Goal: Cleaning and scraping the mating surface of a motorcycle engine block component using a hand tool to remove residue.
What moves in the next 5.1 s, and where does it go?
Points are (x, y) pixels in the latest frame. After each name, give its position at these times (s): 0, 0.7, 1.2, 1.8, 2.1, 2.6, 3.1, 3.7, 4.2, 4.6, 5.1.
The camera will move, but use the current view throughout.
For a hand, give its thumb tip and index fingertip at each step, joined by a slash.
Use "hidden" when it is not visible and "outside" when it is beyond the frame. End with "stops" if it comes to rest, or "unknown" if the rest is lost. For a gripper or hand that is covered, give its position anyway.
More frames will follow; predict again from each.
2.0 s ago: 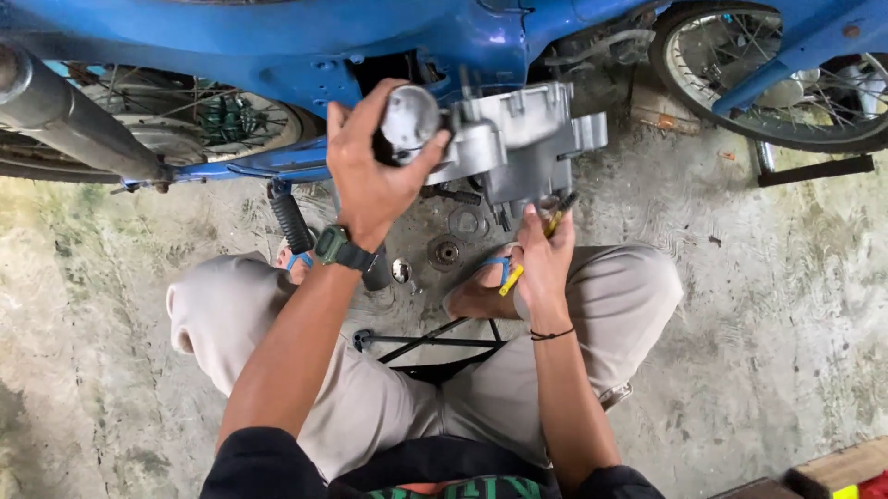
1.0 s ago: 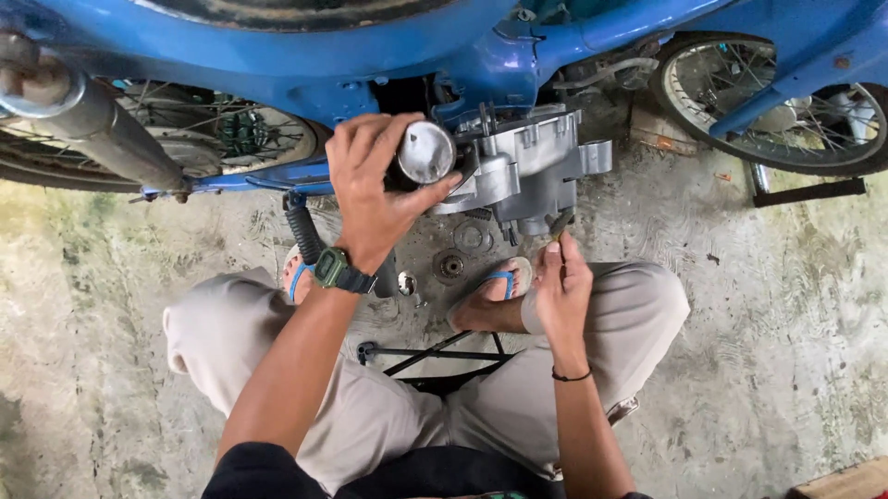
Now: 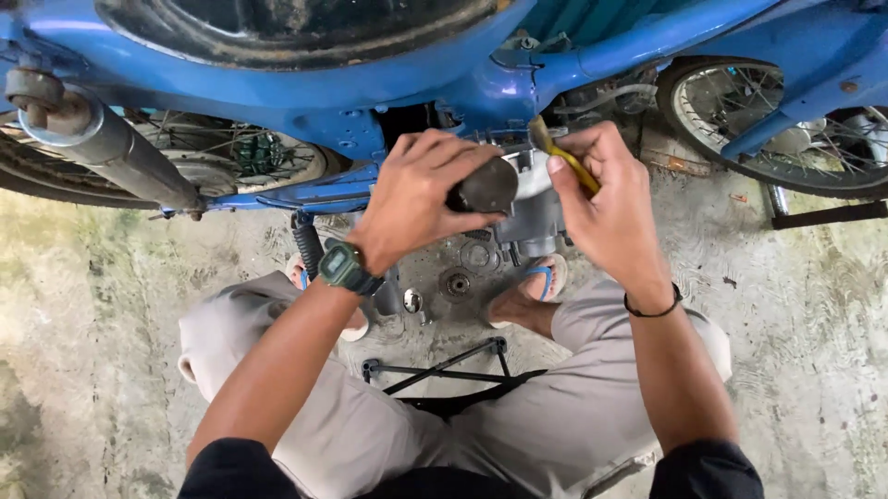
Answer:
yellow-handled scraper tool: (566, 159) (516, 217) (497, 237) (497, 227) (507, 224) (516, 220) (512, 224) stops
round metal piston: (487, 184) (418, 186) (428, 189) (438, 203) stops
left hand: (498, 217)/(494, 155) (440, 207)/(424, 151) (459, 215)/(429, 152) (458, 231)/(439, 164) (453, 223)/(439, 162) (450, 230)/(444, 174) (462, 227)/(439, 165) (460, 221)/(443, 159) (462, 220)/(456, 165) stops
right hand: (560, 162)/(562, 147) (503, 221)/(515, 225) (484, 246)/(498, 243) (482, 234)/(498, 241) (491, 228)/(505, 236) (502, 222)/(519, 226) (497, 226)/(511, 233) (505, 226)/(510, 232) (507, 220)/(517, 231) (496, 233)/(502, 243) (496, 228)/(508, 234)

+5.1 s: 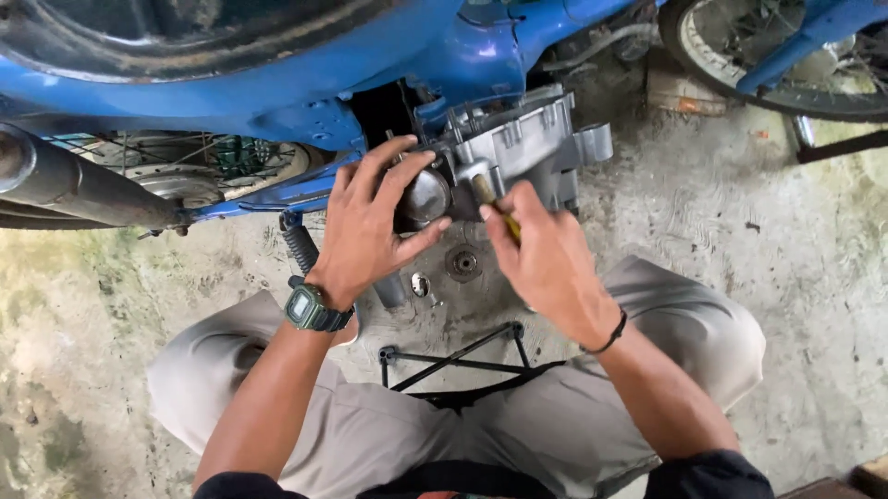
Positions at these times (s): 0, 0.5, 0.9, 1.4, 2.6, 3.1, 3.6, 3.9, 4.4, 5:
yellow-handled scraper tool: (501, 212) (508, 208) (495, 219) (511, 199) (503, 205) (504, 207) (491, 221) (489, 222) (486, 222) (483, 218)
left hand: (450, 218)/(433, 154) (452, 222)/(429, 151) (450, 223)/(428, 152) (451, 223)/(429, 153) (325, 155)/(338, 123) (345, 160)/(375, 106) (368, 168)/(377, 123) (333, 184)/(341, 146) (328, 182)/(345, 152) (373, 220)/(376, 160)
right hand: (486, 216)/(500, 221) (495, 214)/(508, 219) (480, 223)/(494, 230) (499, 201)/(513, 211) (483, 213)/(501, 220) (491, 212)/(507, 219) (476, 227)/(494, 237) (469, 228)/(491, 236) (470, 228)/(485, 235) (473, 221)/(488, 228)

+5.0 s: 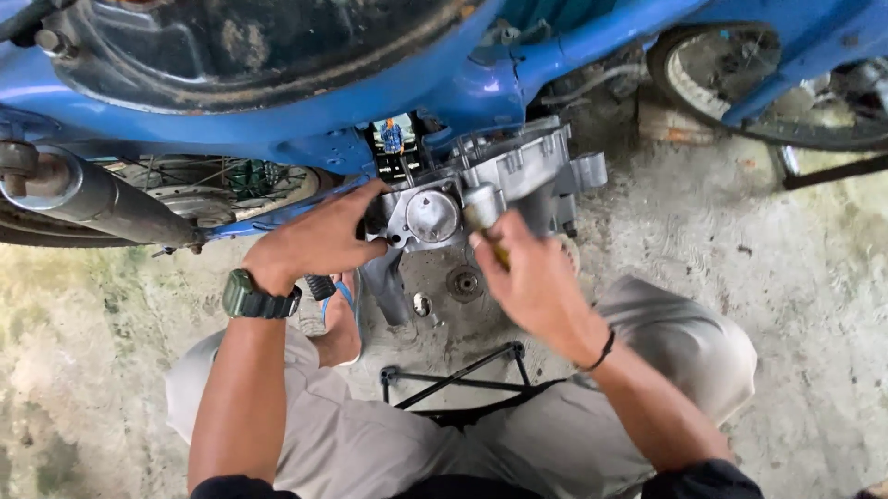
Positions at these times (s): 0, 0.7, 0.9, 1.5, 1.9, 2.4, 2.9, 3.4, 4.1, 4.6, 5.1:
yellow-handled scraper tool: (490, 241) (508, 227) (489, 242) (496, 237) (515, 223) (512, 225) (492, 241) (487, 250) (508, 224) (497, 244) (545, 194)
left hand: (387, 242)/(390, 188) (411, 266)/(395, 192) (420, 261)/(403, 190) (432, 258)/(401, 194) (437, 260)/(403, 191) (436, 255)/(399, 195) (436, 255)/(397, 197) (436, 256)/(398, 199) (439, 262)/(402, 196) (447, 253)/(402, 202) (440, 251)/(400, 205)
right hand: (480, 245)/(494, 251) (494, 231)/(507, 240) (469, 248)/(487, 258) (484, 244)/(496, 249) (499, 226)/(513, 235) (500, 227)/(513, 236) (475, 248)/(491, 252) (476, 252)/(494, 253) (493, 230)/(504, 238) (482, 248)/(493, 257) (529, 202)/(542, 207)

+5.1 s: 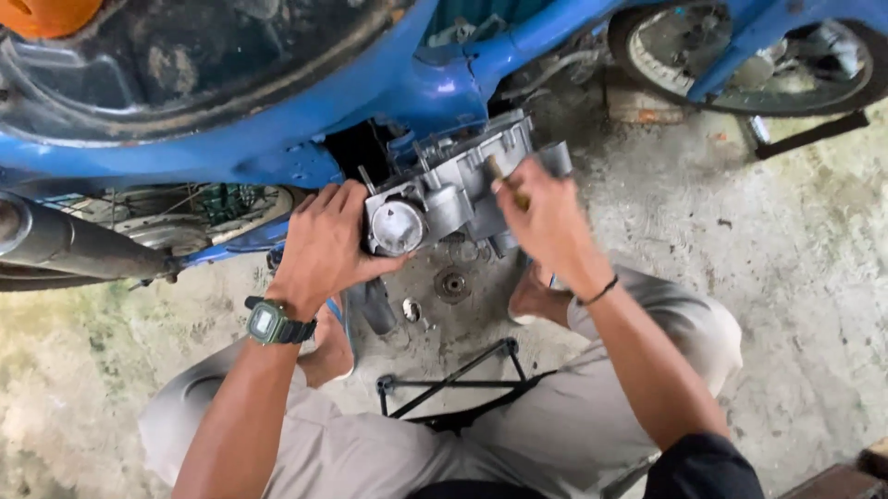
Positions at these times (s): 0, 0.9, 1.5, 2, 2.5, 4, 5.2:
yellow-handled scraper tool: (508, 186) (488, 207) (493, 202) (488, 186) (485, 188) (474, 219) (457, 239)
right hand: (493, 195)/(506, 199) (476, 217)/(494, 225) (480, 213)/(502, 219) (472, 194)/(496, 206) (470, 195)/(495, 211) (463, 224)/(477, 232) (447, 243)/(464, 248)

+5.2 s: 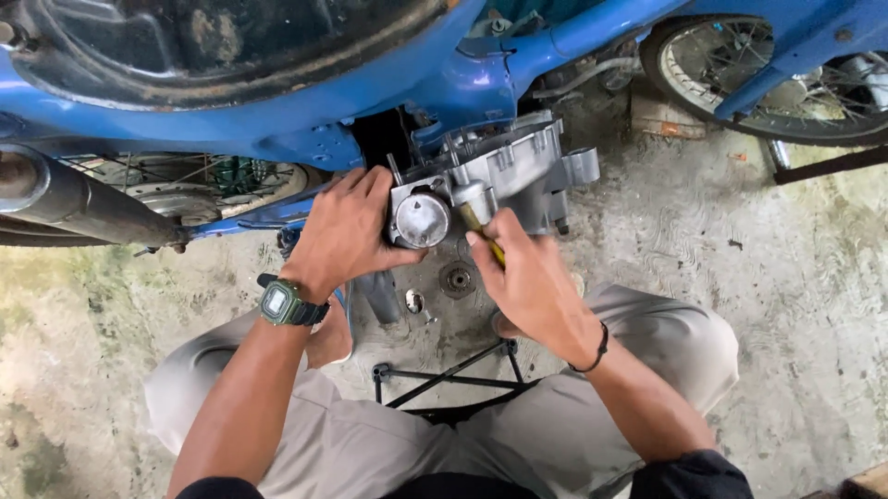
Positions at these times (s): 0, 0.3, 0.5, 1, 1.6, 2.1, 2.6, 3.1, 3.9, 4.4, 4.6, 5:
yellow-handled scraper tool: (483, 237) (483, 241) (491, 231) (504, 215) (497, 220) (497, 219) (498, 222) (485, 234) (493, 229) (480, 239) (481, 236) (500, 221)
right hand: (473, 241)/(488, 247) (473, 240)/(488, 249) (478, 235)/(489, 245) (494, 217)/(503, 227) (486, 222)/(495, 230) (483, 224)/(498, 232) (484, 227)/(497, 233) (473, 239)/(483, 248) (477, 235)/(491, 244) (465, 244)/(478, 250) (467, 241)/(484, 247) (485, 226)/(500, 233)

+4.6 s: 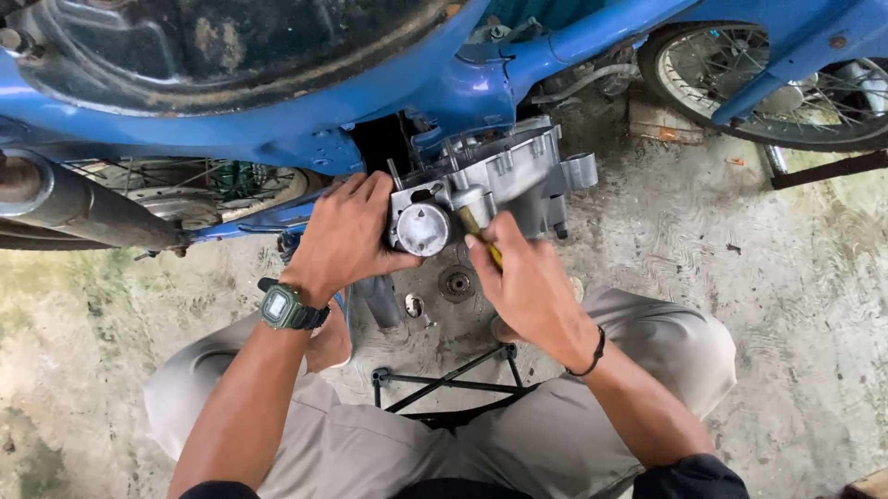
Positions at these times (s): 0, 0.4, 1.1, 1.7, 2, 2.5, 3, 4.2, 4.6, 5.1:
yellow-handled scraper tool: (481, 241) (501, 226) (481, 244) (487, 234) (498, 222) (493, 231) (485, 237) (487, 237) (506, 222) (504, 224)
left hand: (420, 260)/(388, 195) (419, 257)/(390, 189) (420, 258)/(388, 192) (420, 258)/(386, 194) (423, 260)/(388, 193) (421, 263)/(386, 194) (417, 260)/(387, 194) (416, 260)/(386, 197) (361, 222)/(345, 177) (361, 190)/(384, 147)
right hand: (468, 245)/(484, 252) (485, 231)/(500, 238) (467, 252)/(480, 258) (475, 238)/(489, 243) (485, 227)/(498, 236) (475, 237)/(493, 245) (470, 240)/(484, 248) (471, 240)/(488, 250) (492, 225)/(505, 236) (493, 224)/(507, 240)

